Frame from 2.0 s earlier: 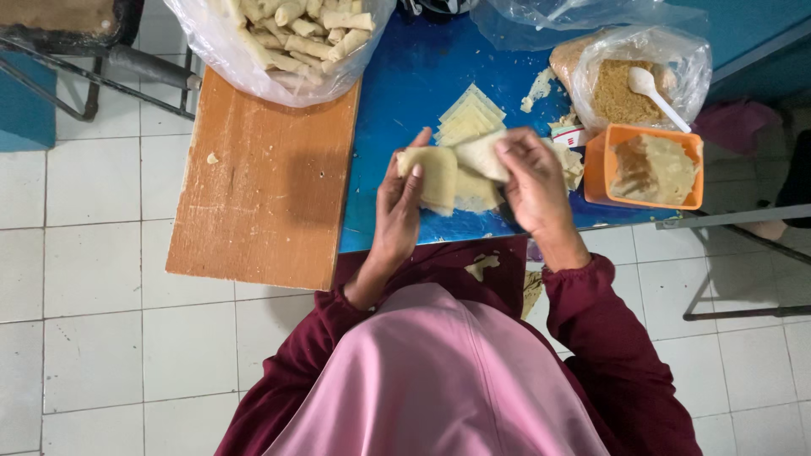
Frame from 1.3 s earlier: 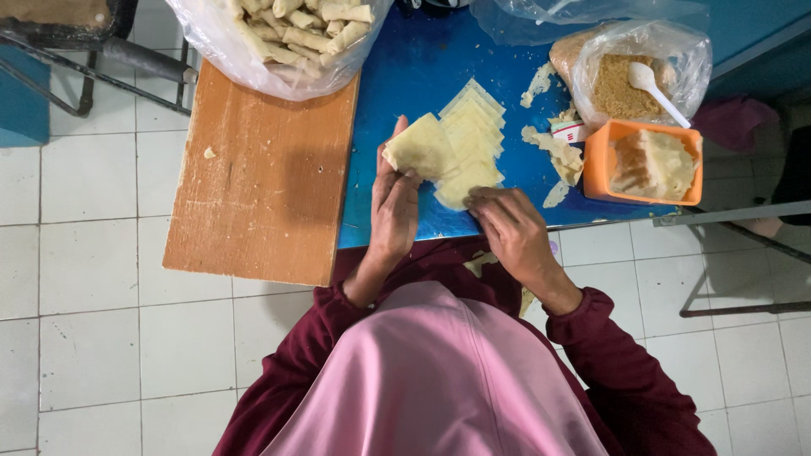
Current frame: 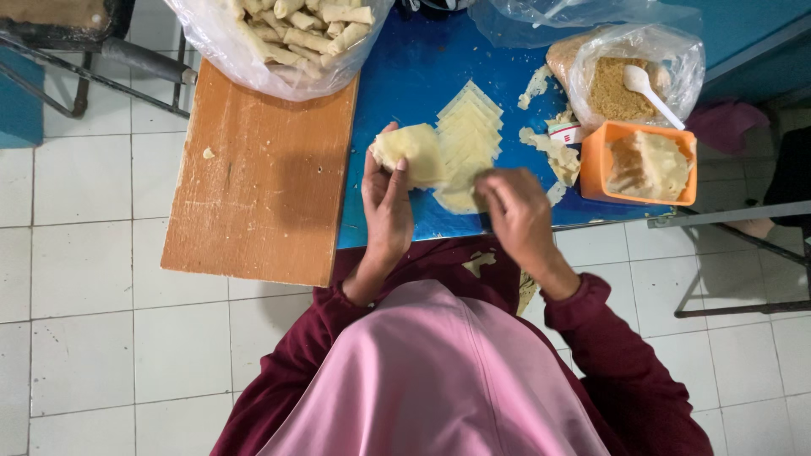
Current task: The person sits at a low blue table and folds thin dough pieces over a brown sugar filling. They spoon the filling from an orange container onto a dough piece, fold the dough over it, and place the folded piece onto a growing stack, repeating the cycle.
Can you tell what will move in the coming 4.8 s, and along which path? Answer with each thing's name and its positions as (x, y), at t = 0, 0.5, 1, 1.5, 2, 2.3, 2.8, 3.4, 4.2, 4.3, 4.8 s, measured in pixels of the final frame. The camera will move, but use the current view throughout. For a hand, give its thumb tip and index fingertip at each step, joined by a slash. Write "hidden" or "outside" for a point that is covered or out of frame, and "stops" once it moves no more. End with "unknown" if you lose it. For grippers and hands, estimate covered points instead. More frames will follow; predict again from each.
stack of thin dough wrappers: (411, 152) (413, 148) (427, 148) (426, 167) (402, 148) (405, 148) (428, 161) (436, 169) (440, 175) stops
thin dough wrapper: (464, 190) (466, 195) (457, 206) (457, 206) hidden hidden hidden hidden hidden hidden hidden
thin dough wrapper: hidden hidden hidden (456, 164) (460, 192) (461, 198) (458, 210) stops
left hand: (403, 160)/(393, 126) (402, 169)/(400, 130) (429, 168)/(430, 130) (436, 170)/(437, 141) (400, 170)/(374, 121) (404, 169)/(383, 124) (435, 184)/(423, 138) (446, 185)/(444, 155) (442, 184)/(446, 154) (442, 183)/(447, 155) (444, 190)/(448, 153)
right hand: (478, 180)/(481, 183) (469, 219)/(470, 210) (437, 167)/(444, 157) (473, 164)/(469, 166) (465, 215)/(461, 209) (455, 230)/(451, 219) (440, 183)/(446, 172) (458, 176)/(453, 176) (455, 182)/(458, 186) stops

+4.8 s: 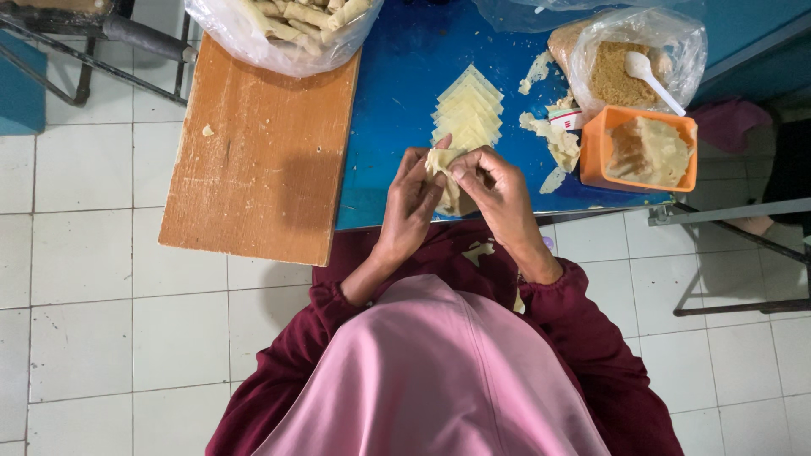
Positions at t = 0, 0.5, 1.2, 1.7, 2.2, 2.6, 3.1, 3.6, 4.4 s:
stack of thin dough wrappers: (444, 165) (444, 166) (425, 167) (312, 156) (293, 164) stops
thin dough wrapper: hidden hidden (499, 155) (457, 190) (458, 191) (457, 193) (460, 194) stops
left hand: (443, 177)/(447, 140) (449, 179)/(450, 140) (413, 171)/(422, 142) (306, 168)/(280, 123) (292, 178)/(268, 141) (447, 239)/(466, 206) (449, 236)/(465, 208) (448, 235)/(465, 211) (452, 236)/(456, 199)
right hand: (455, 169)/(455, 174) (454, 175)/(452, 175) (534, 154)/(527, 151) (469, 209)/(473, 208) (455, 218)/(457, 207) (508, 207)/(502, 198) (581, 199)/(611, 187) (580, 195)/(609, 184) (512, 193)/(468, 176)

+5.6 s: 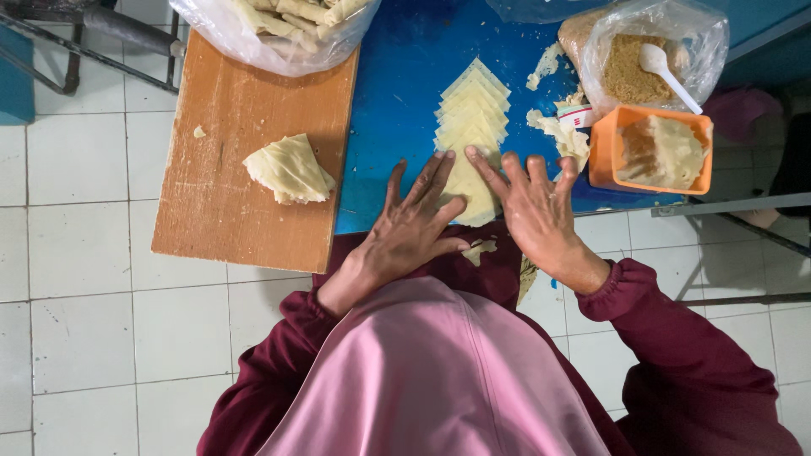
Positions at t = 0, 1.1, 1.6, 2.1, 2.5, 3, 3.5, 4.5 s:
left hand: (467, 248)/(457, 205) (461, 239)/(459, 201) (460, 238)/(461, 199) (458, 181)/(453, 145) (467, 174)/(455, 123) (471, 172)/(453, 121) stops
right hand: (519, 184)/(472, 148) (517, 185)/(464, 167) (537, 194)/(488, 167) (531, 156)/(469, 141) (526, 143)/(474, 112) (508, 135)/(468, 102) (533, 129)/(471, 111) (520, 81)/(477, 47)

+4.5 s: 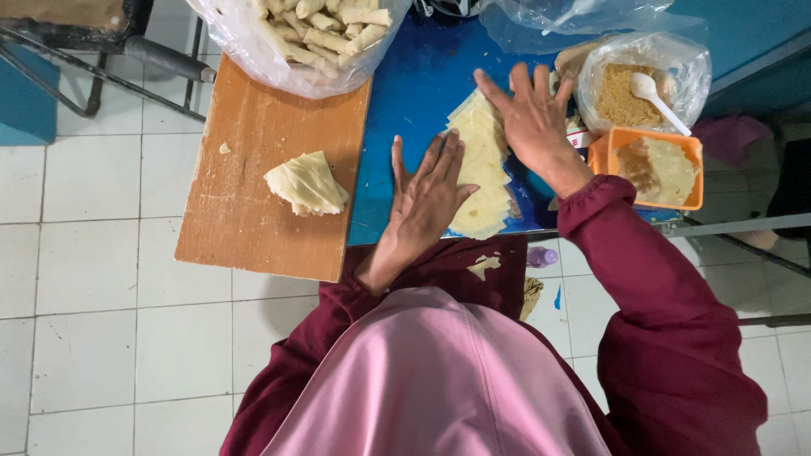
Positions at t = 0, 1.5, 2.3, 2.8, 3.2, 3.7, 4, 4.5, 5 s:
white plastic spoon: (655, 99) (655, 99) (680, 94) (644, 101) (634, 106) (632, 107) (627, 107) (605, 124) (487, 213)
left hand: (477, 188)/(459, 143) (470, 183)/(454, 144) (448, 213)/(442, 172) (446, 230)/(425, 209) (441, 225)/(428, 218) (442, 228)/(436, 217) (438, 226)/(438, 214) (438, 222)/(428, 206) (441, 217)/(438, 213)
right hand: (520, 106)/(479, 75) (668, 98)/(684, 83) (703, 96)/(693, 91) (658, 101)/(648, 103) (644, 118)/(648, 116) (647, 117)/(643, 107) (644, 121)/(641, 109) (627, 140)/(620, 128) (503, 219)/(504, 214)

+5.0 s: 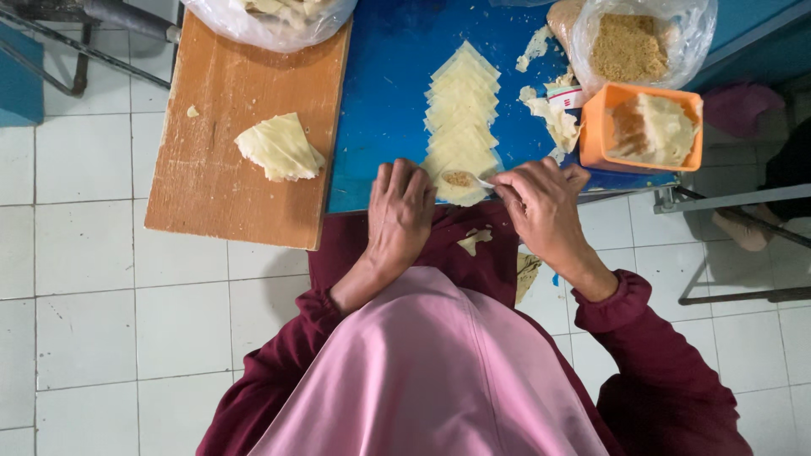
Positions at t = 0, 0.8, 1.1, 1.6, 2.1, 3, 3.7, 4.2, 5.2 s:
white plastic spoon: (475, 181) (628, 93) (624, 45) (628, 56) stops
thin dough wrapper: (460, 182) (460, 182) (460, 182) (464, 178) (461, 178) (457, 175) (462, 170) (456, 152) hidden
left hand: (430, 189)/(427, 184) (453, 211)/(445, 186) (454, 203)/(450, 183) (447, 202)/(448, 186) (447, 193)/(450, 184) (449, 185)/(450, 175) (456, 181)/(455, 171) (456, 212)/(459, 181) (458, 212)/(467, 181)
right hand: (495, 190)/(496, 184) (658, 117)/(650, 116) (628, 61)/(620, 50) (474, 213)/(485, 187) (467, 191)/(474, 187) (462, 187)/(464, 182) (473, 184)/(470, 168) (485, 159)/(461, 131) (673, 32)/(672, 30)

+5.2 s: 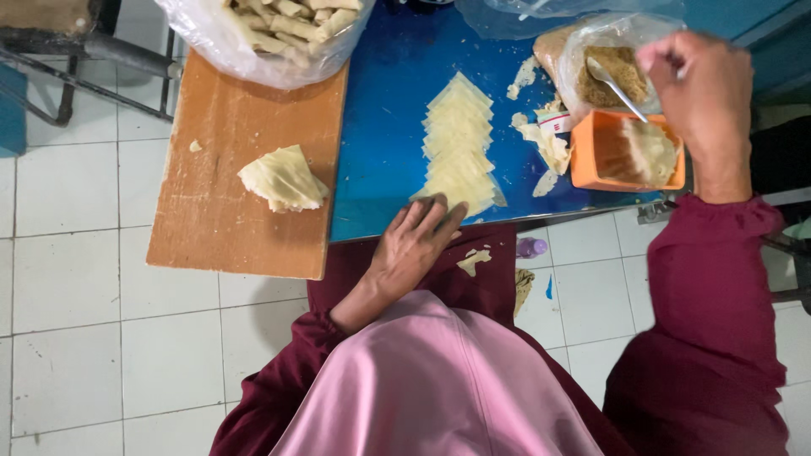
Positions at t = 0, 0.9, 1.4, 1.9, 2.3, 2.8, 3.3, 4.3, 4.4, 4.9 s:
white plastic spoon: (612, 84) (622, 82) (491, 177) (463, 203) (548, 152) (620, 63) stops
left hand: (455, 232)/(463, 202) (441, 229)/(448, 210) (427, 208)/(416, 197) (423, 203)/(417, 195) (429, 199)/(428, 189) (435, 217)/(436, 197) (436, 210)/(435, 195) (433, 193)/(440, 189) (437, 198)/(439, 195) (440, 190)/(441, 187)
right hand: (648, 58)/(647, 57) (641, 94)/(637, 84) (513, 184)/(507, 175) (485, 216)/(482, 210) (568, 173)/(571, 176) (539, 159)/(529, 161) (477, 226)/(477, 210) (457, 198)/(455, 192) (452, 205)/(453, 195) (449, 199)/(452, 190)

